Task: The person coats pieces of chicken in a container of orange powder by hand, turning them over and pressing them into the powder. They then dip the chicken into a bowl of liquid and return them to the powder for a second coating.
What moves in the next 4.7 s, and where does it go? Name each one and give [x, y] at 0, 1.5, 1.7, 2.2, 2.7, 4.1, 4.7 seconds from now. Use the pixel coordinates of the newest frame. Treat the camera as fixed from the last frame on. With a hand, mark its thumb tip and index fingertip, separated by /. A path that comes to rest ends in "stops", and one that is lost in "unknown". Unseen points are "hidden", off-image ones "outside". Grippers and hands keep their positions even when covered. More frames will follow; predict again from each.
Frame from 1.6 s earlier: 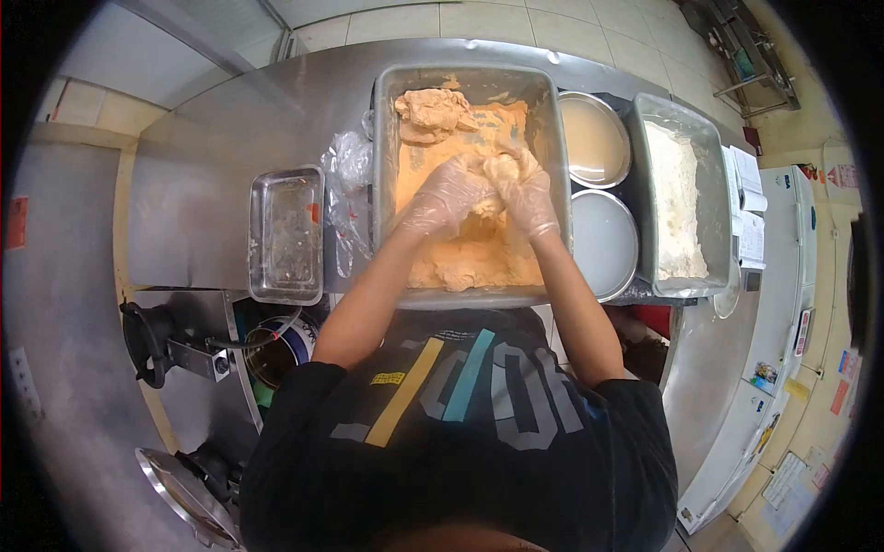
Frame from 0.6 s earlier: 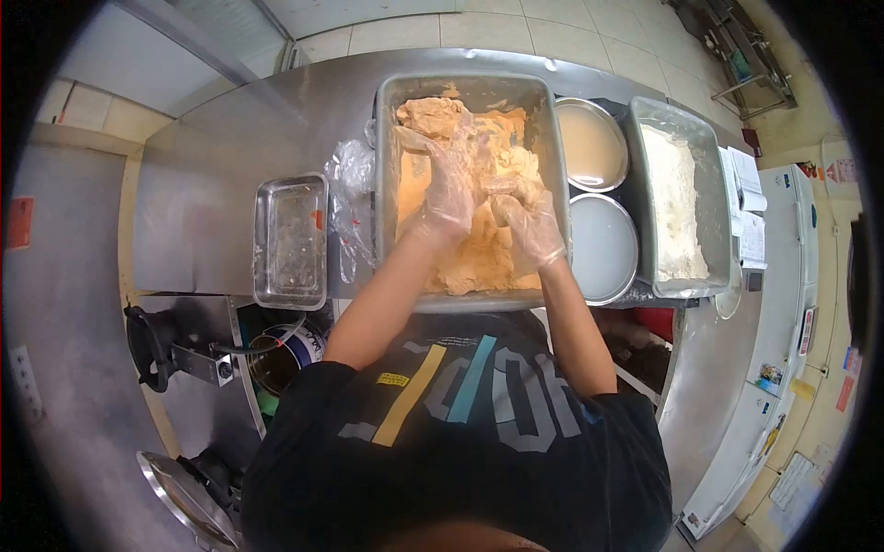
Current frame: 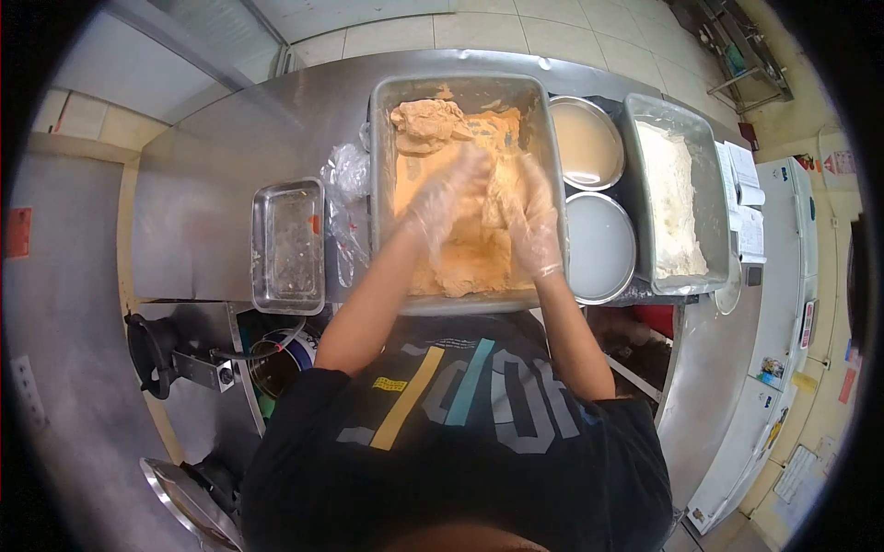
large floured chicken piece: [506, 186] [487, 144] [490, 147] [479, 174] [487, 132] stops
small floured chicken piece: hidden hidden hidden hidden [530, 230] [518, 210] [551, 244]
left hand: [471, 148]/[484, 157] [458, 121]/[480, 137] [462, 122]/[487, 139] [466, 170]/[482, 175] [462, 216]/[449, 195] [486, 170]/[483, 156] [503, 261]/[509, 244]
right hand: [503, 193]/[527, 157] [475, 150]/[471, 146] [478, 155]/[474, 152] [482, 177]/[477, 175] [490, 165]/[509, 157] [530, 203]/[530, 189] [552, 226]/[548, 219]

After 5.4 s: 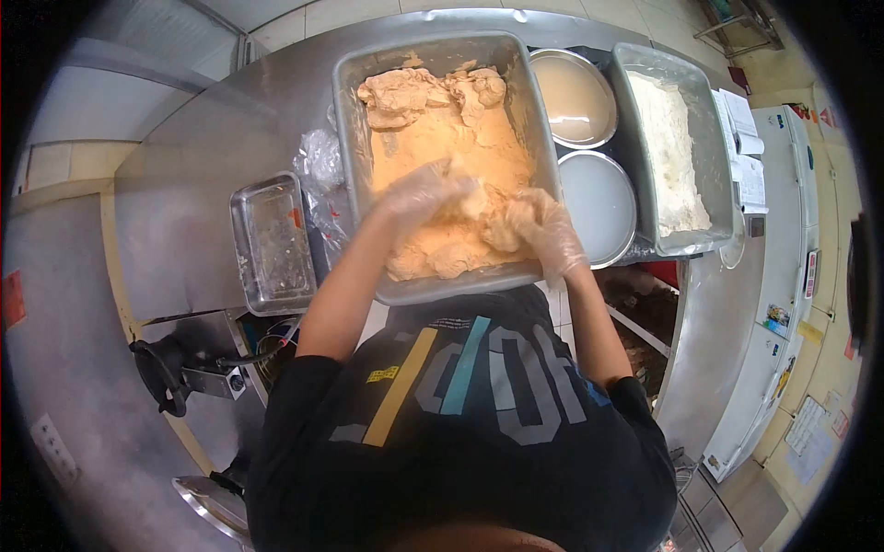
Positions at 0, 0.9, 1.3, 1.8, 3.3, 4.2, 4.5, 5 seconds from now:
small floured chicken piece: [508, 225] [515, 107] [488, 74] stops
small floured chicken piece: [471, 197] [449, 85] [455, 74] stops
large floured chicken piece: hidden hidden hidden [470, 234] [497, 215] [485, 139] [481, 144] [492, 142]
left hand: [472, 184]/[473, 181] [473, 93]/[463, 75] [434, 206]/[443, 167] [454, 162]/[446, 157] [427, 171]/[426, 153] [488, 137]/[483, 122] [477, 137]/[475, 122] [479, 122]/[480, 126]
right hand: [512, 210]/[513, 199] [515, 103]/[520, 96] [474, 234]/[458, 203] [455, 266]/[447, 239] [507, 223]/[512, 196] [494, 155]/[493, 144] [489, 161]/[485, 141] [484, 152]/[488, 133]

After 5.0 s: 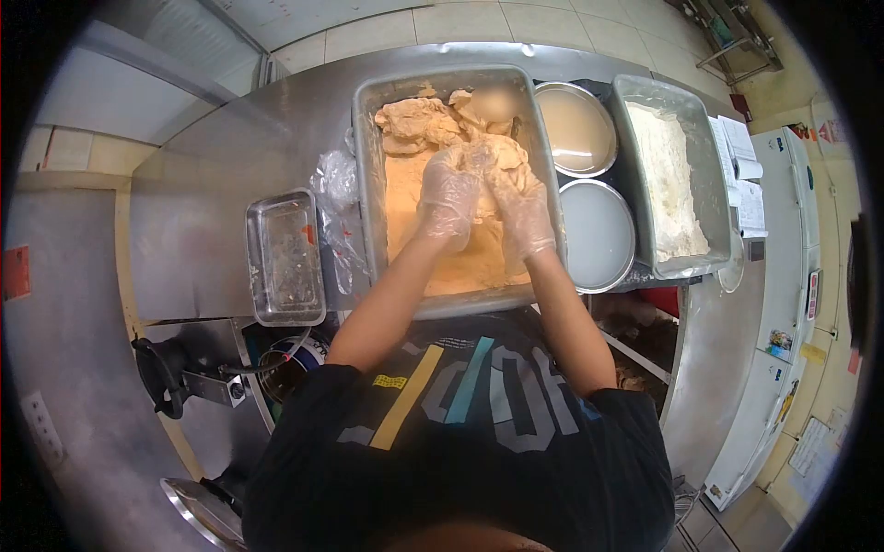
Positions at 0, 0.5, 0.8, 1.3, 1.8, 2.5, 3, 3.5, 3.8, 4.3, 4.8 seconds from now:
large floured chicken piece: [497, 168] [486, 190] [481, 184] [468, 181] [464, 164] [450, 191] [457, 140] stops
small floured chicken piece: hidden hidden hidden hidden hidden hidden hidden hidden [430, 235] [436, 185] [441, 181]
left hand: [486, 148]/[487, 153] [484, 152]/[481, 150] [476, 158]/[479, 161] [446, 146]/[463, 148] [458, 151]/[459, 168] [435, 148]/[448, 183] [444, 232]/[420, 212] [433, 271]/[418, 242] [455, 245]/[438, 216] [438, 208]/[418, 177] [436, 190]/[428, 179]
right hand: [490, 177]/[494, 160] [492, 190]/[496, 171] [489, 181]/[495, 164] [476, 168]/[470, 159] [461, 151]/[460, 148] [462, 163]/[465, 141] [479, 143]/[491, 127] [504, 248]/[509, 230] [498, 268]/[507, 243] [504, 267]/[507, 245] [502, 254]/[509, 239]

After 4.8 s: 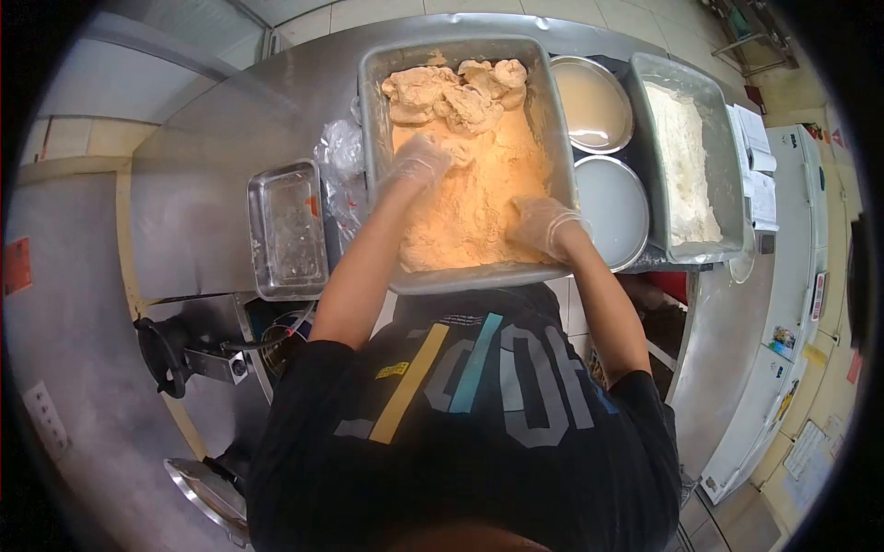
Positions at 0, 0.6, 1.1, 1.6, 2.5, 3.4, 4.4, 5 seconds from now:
small floured chicken piece: [450, 152] [444, 101] [458, 80] [458, 80] [458, 80] [458, 80] hidden hidden
large floured chicken piece: [522, 221] [526, 205] [499, 172] [489, 169] [484, 157] [472, 190] [467, 86] [467, 86]
left hand: [445, 161]/[436, 149] [450, 109]/[441, 103] [493, 168]/[499, 146] [465, 149]/[477, 146] [494, 150]/[484, 132] [450, 134]/[462, 153] [451, 248]/[441, 206] [465, 223]/[460, 185]
right hand: [514, 228]/[520, 213] [516, 207]/[524, 191] [509, 172]/[508, 147] [488, 191]/[487, 166] [487, 157]/[483, 138] [481, 157]/[468, 158] [474, 228]/[470, 191] [494, 245]/[501, 214]

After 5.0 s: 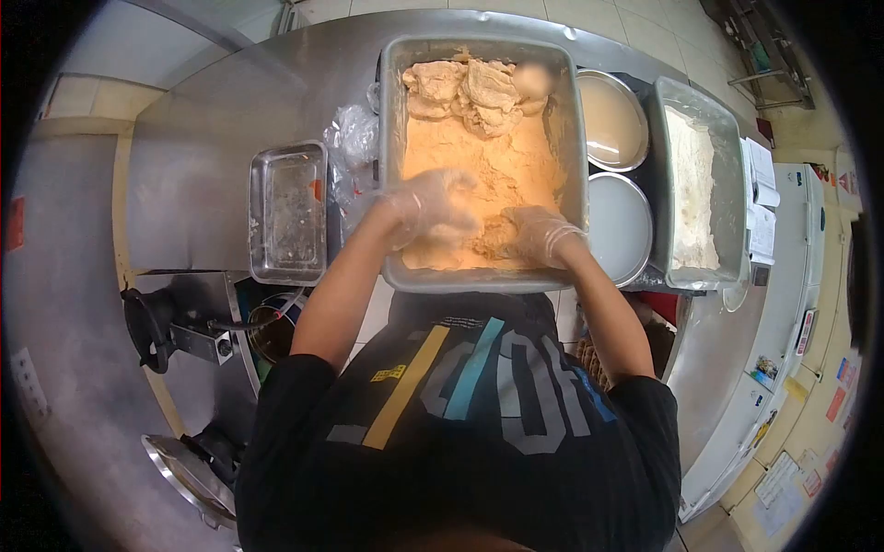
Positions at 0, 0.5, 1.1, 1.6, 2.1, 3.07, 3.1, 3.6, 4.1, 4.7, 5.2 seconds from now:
small floured chicken piece: hidden [450, 186] [461, 185] [458, 160] [448, 117] stops
small floured chicken piece: hidden [512, 191] [525, 202] [540, 162] [532, 120] stops
small floured chicken piece: hidden hidden hidden hidden [453, 229] [462, 214] [462, 213] [495, 136] stops
left hand: [476, 226]/[473, 187] [464, 198]/[451, 176] [464, 202]/[460, 183] [479, 152]/[473, 131] [450, 258]/[436, 234] [465, 185]/[469, 184] [465, 183]/[469, 183] [479, 146]/[472, 140] [493, 124]/[519, 122] [476, 227]/[480, 193] [471, 242]/[471, 207]
right hand: [501, 250]/[510, 220] [498, 205]/[516, 194] [523, 208]/[531, 193] [534, 156]/[545, 138] [464, 233]/[448, 202] [505, 244]/[513, 218] [505, 243]/[513, 221] [524, 172]/[534, 158] [496, 157]/[499, 140] [493, 225]/[477, 184] [497, 221]/[495, 205]

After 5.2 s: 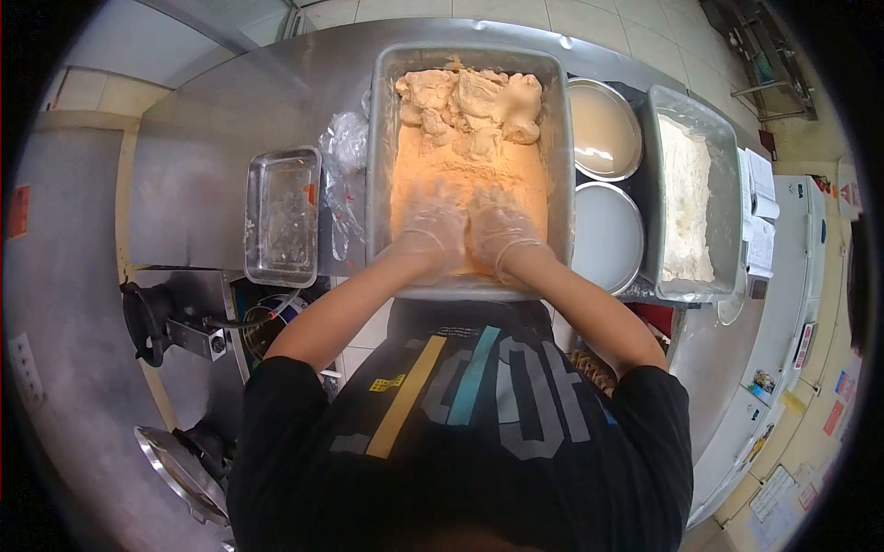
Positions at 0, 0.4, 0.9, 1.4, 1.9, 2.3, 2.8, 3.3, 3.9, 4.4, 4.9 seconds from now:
small floured chicken piece: [521, 130] [521, 130] [521, 130] [521, 130] [521, 130] [521, 130] [521, 130] [521, 130] [521, 130] [513, 129] [489, 164]
small floured chicken piece: [479, 145] [479, 145] [479, 145] [478, 138] [484, 144] [490, 158] [493, 131] [498, 140] [494, 195] [524, 173] [487, 199]
left hand: [456, 249]/[459, 215] [472, 214]/[456, 199] [480, 158]/[501, 154] [443, 122]/[430, 124] [456, 129]/[442, 126] [459, 121]/[453, 119] [448, 117]/[446, 104] [431, 96]/[439, 80] [509, 136]/[502, 112] [516, 139]/[512, 129] [494, 188]/[488, 156]
right hand: [482, 229]/[482, 213] [484, 219]/[491, 192] [479, 181]/[483, 163] [480, 149]/[478, 140] [493, 149]/[493, 150] [485, 153]/[498, 152] [499, 105]/[507, 103] [479, 142]/[494, 126] [490, 196]/[504, 186] [518, 164]/[526, 160] [473, 192]/[489, 174]

